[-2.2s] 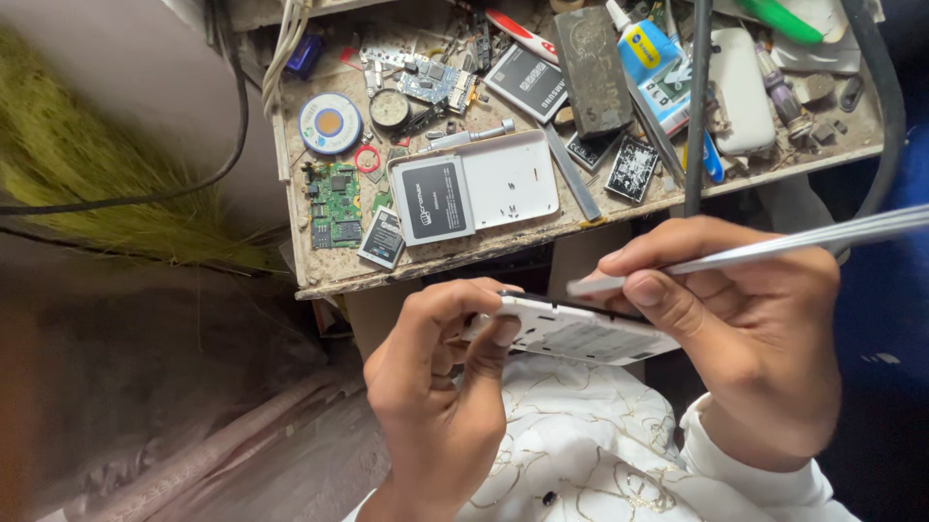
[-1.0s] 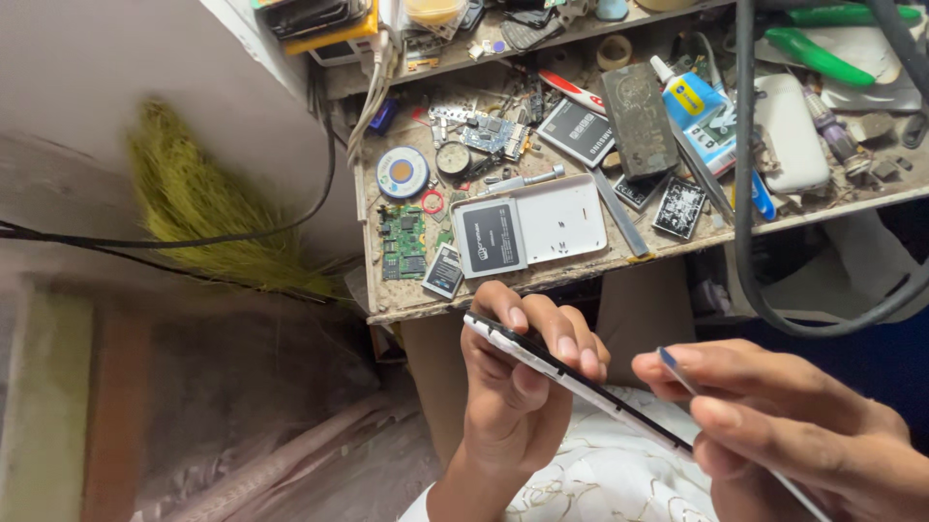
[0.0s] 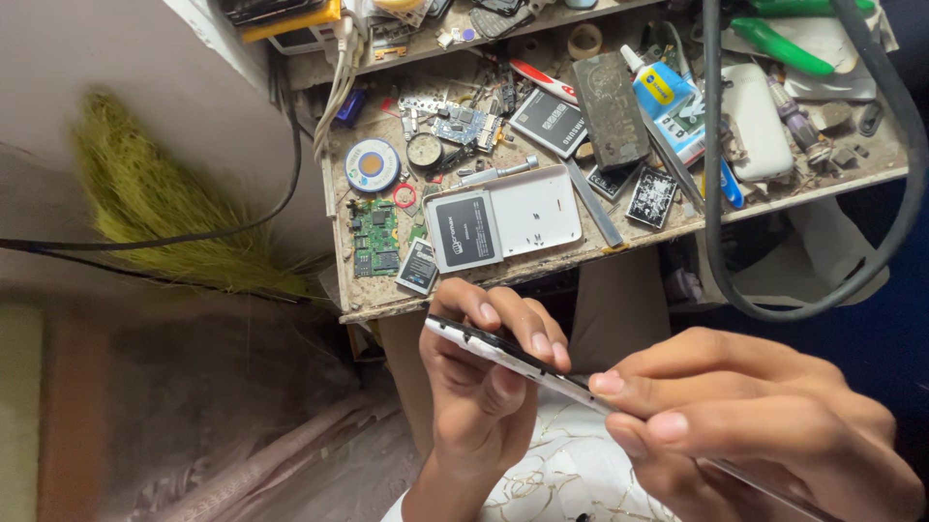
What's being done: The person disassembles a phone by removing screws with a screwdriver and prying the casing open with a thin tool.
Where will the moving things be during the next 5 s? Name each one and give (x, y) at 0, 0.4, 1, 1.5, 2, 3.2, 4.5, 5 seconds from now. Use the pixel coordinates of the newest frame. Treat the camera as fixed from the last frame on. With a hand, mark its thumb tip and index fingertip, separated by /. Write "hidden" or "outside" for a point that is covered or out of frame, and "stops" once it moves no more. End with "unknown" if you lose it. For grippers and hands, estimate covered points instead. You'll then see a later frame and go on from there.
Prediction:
white smartphone without back cover: (540, 376) (526, 368) (539, 386) (526, 374) (514, 291) (481, 285) (494, 299) (487, 311)
thin metal pry tool: (733, 473) (764, 396) (749, 395) (752, 437) (719, 352) (748, 404) (699, 329) (706, 354)
left hand: (507, 387)/(490, 321) (520, 352)/(478, 316) (506, 342)/(504, 293) (479, 328)/(485, 283) (462, 272)/(455, 224) (450, 267)/(448, 220) (466, 270)/(483, 228) (464, 276)/(482, 238)
right hand: (613, 413)/(660, 395) (603, 363)/(658, 388) (635, 388)/(663, 369) (653, 416)/(681, 387) (623, 308)/(634, 297) (633, 353)/(647, 352) (652, 334)/(676, 314) (639, 354)/(666, 347)

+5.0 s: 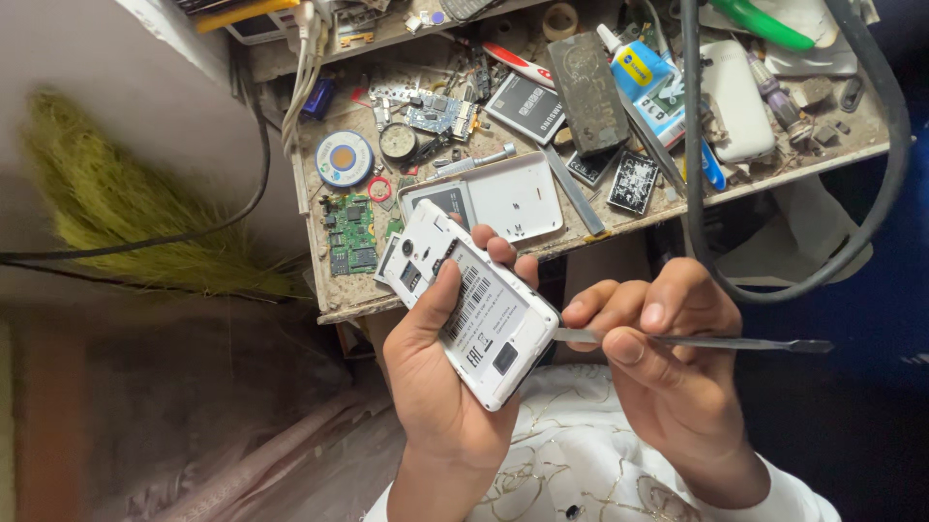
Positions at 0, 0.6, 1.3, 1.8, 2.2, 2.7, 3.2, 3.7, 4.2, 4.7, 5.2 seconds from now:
white smartphone without back cover: (469, 306) (473, 314) (485, 311) (470, 311) (469, 312) (461, 306) (469, 308) (490, 303) (484, 321) (510, 386) (519, 426)
thin metal pry tool: (694, 342) (697, 351) (708, 342) (691, 334) (672, 322) (678, 356) (654, 346) (687, 332) (679, 388) (673, 414) (661, 433)
left hand: (443, 270)/(460, 230) (451, 279)/(476, 242) (465, 273)/(491, 240) (453, 274)/(475, 239) (450, 276)/(464, 241) (365, 272)/(460, 233) (382, 267)/(474, 241) (476, 275)/(506, 255) (478, 321)/(513, 301) (277, 464)/(304, 363) (481, 498)/(577, 356)
right hand: (625, 345)/(653, 337) (634, 350)/(672, 350) (610, 343)/(651, 336) (617, 348)/(651, 329) (613, 334)/(633, 315) (598, 333)/(619, 324) (600, 329)/(611, 313) (630, 311)/(633, 285) (614, 356)/(591, 304) (573, 397)/(582, 366) (571, 407)/(568, 349)

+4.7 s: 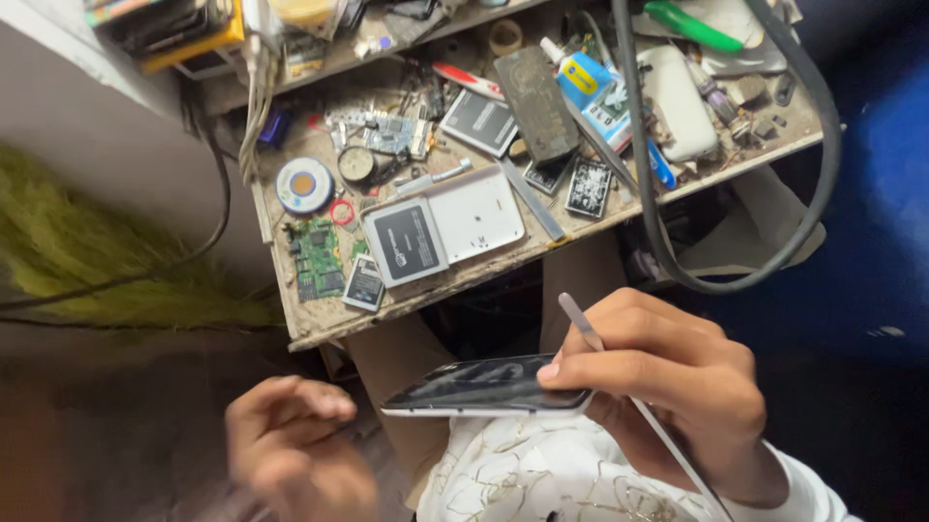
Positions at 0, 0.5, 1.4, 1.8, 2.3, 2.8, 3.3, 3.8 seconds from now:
white smartphone without back cover: (486, 387) (495, 426) (470, 378) (469, 377) (463, 404) (457, 417) (462, 421) (483, 432)
thin metal pry tool: (642, 407) (629, 426) (733, 329) (735, 350) (726, 395) (705, 423) (705, 402) (607, 250)
left hand: (257, 476)/(285, 374) (455, 496)/(553, 356) (404, 429)/(523, 328) (403, 436)/(518, 328) (401, 475)/(521, 351) (406, 497)/(522, 349) (428, 505)/(524, 350) (476, 521)/(531, 387)
right hand: (548, 395)/(554, 365) (544, 405)/(540, 349) (606, 335)/(643, 322) (597, 345)/(633, 330) (614, 400)/(665, 365) (576, 414)/(627, 393) (586, 404)/(632, 379) (560, 398)/(588, 376)

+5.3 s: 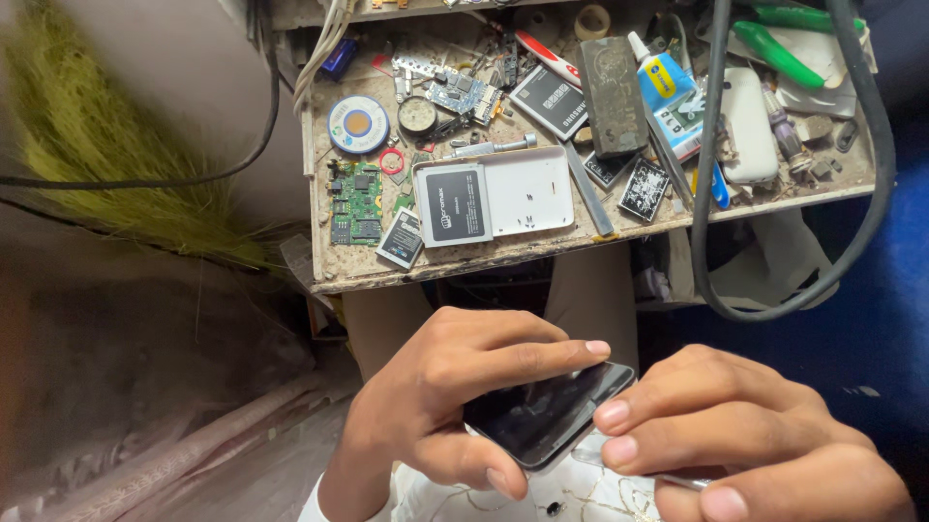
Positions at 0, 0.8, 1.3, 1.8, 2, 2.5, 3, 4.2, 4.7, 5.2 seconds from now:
white smartphone without back cover: (534, 409) (529, 409) (528, 404) (534, 402) (542, 415) (548, 417) (552, 422) (559, 358) (538, 319) (540, 308)
thin metal pry tool: (690, 481) (746, 466) (757, 458) (753, 312) (679, 259) (586, 265) (610, 274) (662, 219) (786, 178) (797, 266)
left hand: (497, 506)/(578, 350) (498, 506)/(575, 347) (537, 507)/(574, 343) (546, 457)/(580, 359) (549, 467)/(578, 386) (567, 467)/(578, 411) (574, 475)/(582, 413) (540, 358)/(539, 346) (548, 349)/(534, 354) (527, 311)/(507, 324)
right hand: (651, 499)/(727, 469) (670, 470)/(730, 439) (654, 461)/(708, 425) (605, 384)/(636, 377) (621, 394)/(630, 387) (628, 401)/(608, 397) (596, 403)/(618, 388) (600, 315)/(608, 302) (609, 317)/(629, 300) (613, 310)/(639, 284)

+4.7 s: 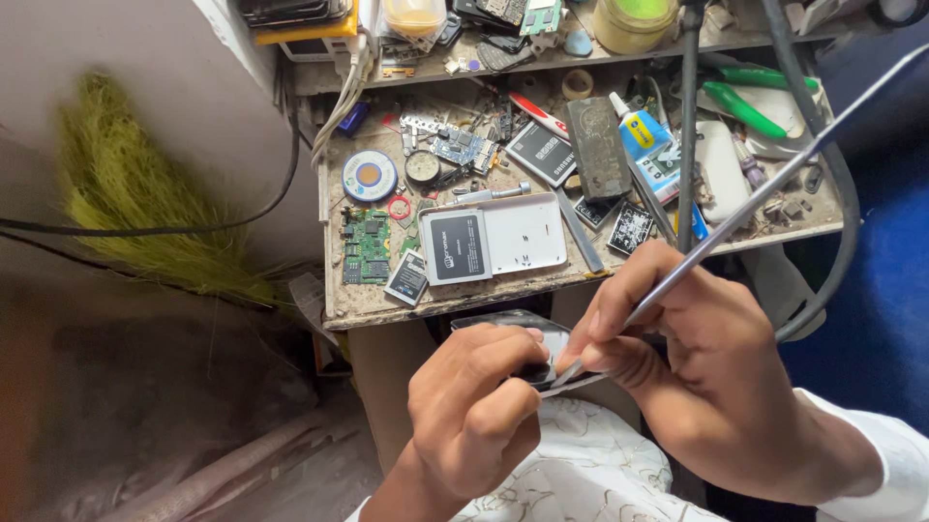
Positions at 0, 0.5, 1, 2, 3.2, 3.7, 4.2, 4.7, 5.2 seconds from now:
white smartphone without back cover: (530, 348) (531, 339) (528, 339) (527, 341) (529, 342) (550, 356) (538, 342) (536, 343) (526, 339)
thin metal pry tool: (733, 222) (743, 296) (748, 341) (748, 426) (712, 230) (756, 262) (765, 383) (767, 384) (755, 303)
left hand: (541, 377)/(526, 379) (520, 342)/(502, 353) (515, 345)/(502, 353) (514, 357)/(504, 367) (527, 370)/(524, 362) (529, 363)/(533, 354) (508, 352)/(508, 345) (515, 352)/(510, 360) (497, 358)/(503, 347)
right hand: (594, 346)/(610, 329) (593, 337)/(615, 314) (604, 353)/(637, 338) (609, 360)/(625, 375) (579, 331)/(600, 324) (580, 345)/(606, 343) (634, 336)/(645, 325) (614, 333)/(633, 354) (604, 315)/(611, 335)

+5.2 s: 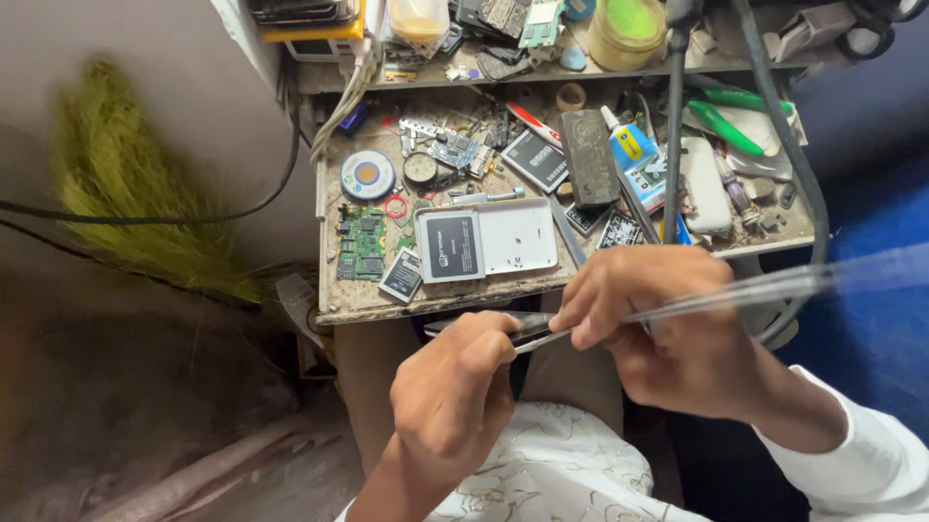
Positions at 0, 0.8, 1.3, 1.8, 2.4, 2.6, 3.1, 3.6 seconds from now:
white smartphone without back cover: (525, 331) (541, 350) (523, 340) (524, 343) (517, 324) (495, 298) (513, 268) (518, 271)
thin metal pry tool: (740, 296) (686, 210) (829, 348) (776, 382) (769, 343) (745, 254) (747, 249) (754, 224)
left hand: (496, 350)/(504, 336) (510, 341)/(503, 348) (485, 337)/(474, 348) (490, 337)/(468, 357) (473, 321)/(467, 333) (452, 298)/(439, 298) (471, 282)/(468, 264) (487, 277)/(478, 266)
right hand: (600, 309)/(607, 326) (583, 323)/(608, 309) (703, 348)/(735, 331) (636, 357)/(658, 347) (617, 307)/(633, 316) (584, 282)/(615, 278) (605, 254)/(631, 252) (605, 233)/(625, 248)

